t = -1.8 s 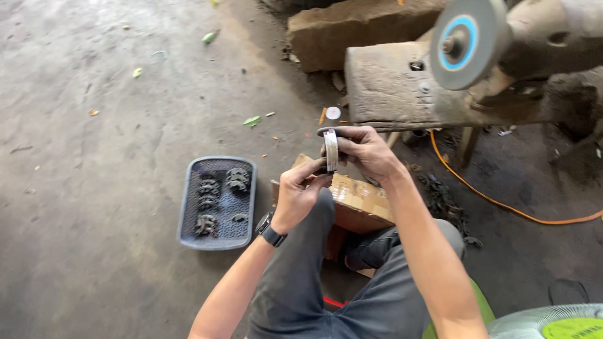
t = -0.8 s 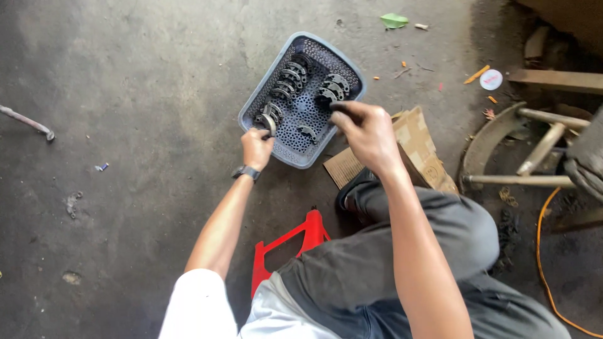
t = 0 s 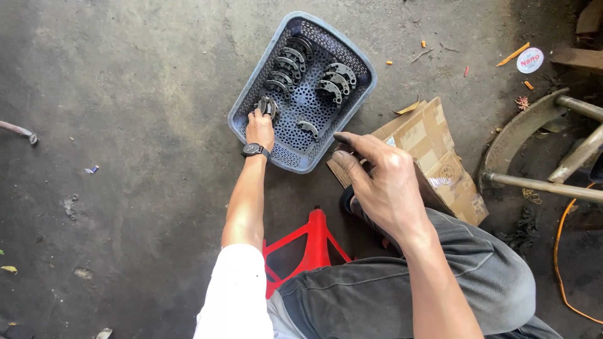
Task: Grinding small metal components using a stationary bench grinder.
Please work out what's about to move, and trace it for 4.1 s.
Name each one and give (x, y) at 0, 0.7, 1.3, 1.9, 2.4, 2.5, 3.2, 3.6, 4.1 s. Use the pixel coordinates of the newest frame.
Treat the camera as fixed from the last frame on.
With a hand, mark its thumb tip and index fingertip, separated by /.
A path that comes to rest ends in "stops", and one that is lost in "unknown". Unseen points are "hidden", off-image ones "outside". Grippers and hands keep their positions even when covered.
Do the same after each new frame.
curved metal brake shoe: hidden hidden hidden hidden (518, 234) (524, 238) outside outside outside
left hand: (265, 121)/(267, 121) (302, 120)/(299, 115) outside outside outside outside outside outside outside
right hand: (339, 156)/(340, 133) (377, 155)/(383, 134) outside (510, 258)/(519, 252) (512, 234)/(521, 237) (521, 234)/(514, 237) outside outside outside

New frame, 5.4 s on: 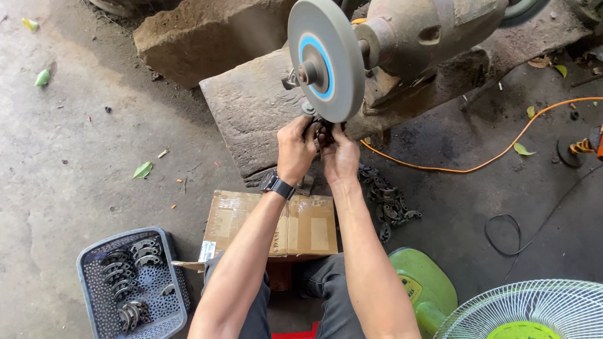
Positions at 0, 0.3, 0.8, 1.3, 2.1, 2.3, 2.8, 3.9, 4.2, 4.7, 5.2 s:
left hand: (313, 124)/(314, 118) (311, 127)/(310, 119) (312, 126)/(311, 119) (315, 125)/(314, 120) (314, 134)/(313, 126) (316, 132)/(314, 126) (315, 132)/(314, 128) (314, 134)/(314, 129) (320, 130)/(319, 123) (308, 136)/(308, 127) (311, 133)/(311, 128)
right hand: (337, 122)/(332, 117) (335, 118)/(333, 111) (335, 115)/(332, 108) (336, 112)/(334, 105) (333, 117)/(330, 112) (336, 117)/(333, 109) (331, 115)/(329, 106) (330, 118)/(328, 112) (341, 115)/(338, 109) (330, 121)/(325, 116) (331, 118)/(328, 112)

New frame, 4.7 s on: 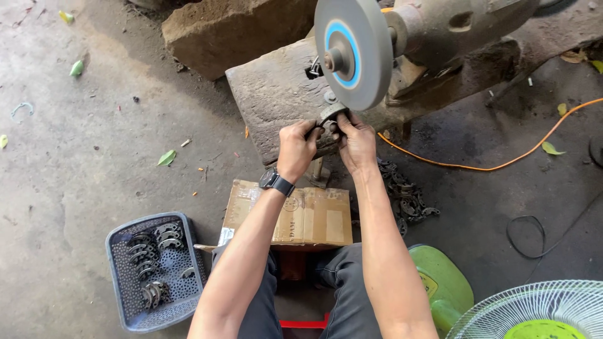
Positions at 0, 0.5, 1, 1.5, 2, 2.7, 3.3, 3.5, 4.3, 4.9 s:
curved metal brake shoe: (331, 113) (332, 111) (330, 110) (331, 112) (333, 110) (326, 114) (328, 113) (330, 110) (339, 115) (350, 114)
left hand: (318, 128)/(318, 119) (321, 125)/(322, 120) (316, 125)/(315, 115) (320, 128)/(318, 119) (320, 122)/(319, 113) (314, 124)/(312, 114) (323, 119)/(321, 109) (316, 119)/(315, 109) (331, 118)/(331, 112) (343, 118)/(342, 111)
right hand: (340, 114)/(336, 109) (342, 111)/(339, 105) (339, 112)/(334, 109) (341, 113)/(338, 105) (342, 112)/(339, 104) (338, 115)/(335, 109) (346, 111)/(344, 104) (342, 112)/(338, 106) (358, 110)/(352, 106) (369, 109)/(365, 104)

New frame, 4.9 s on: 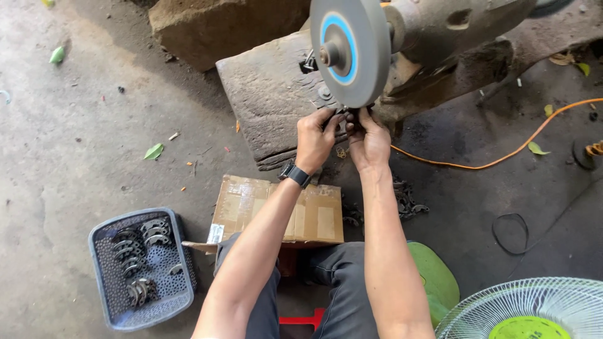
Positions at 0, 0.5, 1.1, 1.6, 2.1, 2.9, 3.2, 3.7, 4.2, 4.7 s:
curved metal brake shoe: (346, 112) (345, 115) (343, 114) (343, 113) (341, 112) (336, 110) (317, 103) (323, 103) (318, 105) (314, 107)
left hand: (338, 116)/(337, 109) (339, 113)/(338, 106) (336, 118)/(335, 112) (338, 116)/(337, 109) (334, 119)/(332, 109) (327, 116)/(328, 105) (301, 117)/(301, 106) (316, 112)/(315, 102) (306, 114)/(305, 102) (300, 123)/(298, 110)
right hand: (365, 107)/(360, 102) (365, 105)/(359, 102) (362, 107)/(357, 102) (363, 104)/(361, 100) (360, 105)/(357, 99) (352, 112)/(348, 105) (324, 107)/(323, 101) (340, 103)/(335, 97) (331, 107)/(326, 101) (323, 110)/(319, 105)

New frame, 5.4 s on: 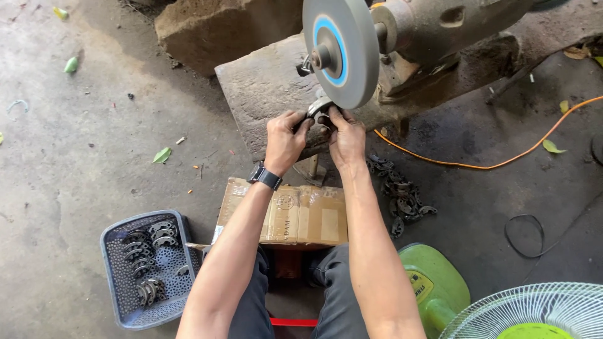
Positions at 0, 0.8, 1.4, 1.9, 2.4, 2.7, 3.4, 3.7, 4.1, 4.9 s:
curved metal brake shoe: (319, 108) (356, 116) (330, 115) (341, 114) (332, 115) (304, 135) (122, 294) (91, 337) (146, 291) (138, 266)
left hand: (309, 122)/(307, 112) (339, 115)/(338, 111) (321, 129)/(320, 124) (319, 121)/(329, 106) (312, 127)/(319, 113) (287, 147)/(287, 137) (132, 327)/(127, 305) outside/(102, 338) (156, 289)/(154, 292) (140, 262)/(138, 261)
right hand: (332, 107)/(329, 100) (365, 121)/(357, 120) (343, 114)/(340, 112) (353, 119)/(348, 114) (348, 116)/(344, 111) (315, 129)/(310, 128) (125, 283)/(127, 279) (67, 326)/(67, 313) (79, 315)/(78, 303) (123, 256)/(125, 243)

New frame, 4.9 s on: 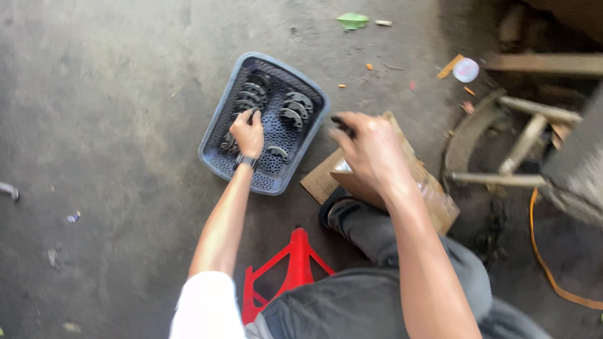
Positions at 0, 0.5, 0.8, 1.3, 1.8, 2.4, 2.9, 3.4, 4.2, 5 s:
curved metal brake shoe: hidden hidden hidden hidden (507, 195) (598, 233) outside outside outside outside
left hand: (258, 111)/(254, 108) (567, 216)/(571, 208) outside outside (580, 268)/(583, 254) (561, 229)/outside outside outside outside outside
right hand: (333, 134)/(337, 116) (580, 212)/(593, 201) (564, 250)/(562, 250) (508, 217)/(517, 208) (494, 192)/(504, 190) outside/(593, 214) outside outside outside outside

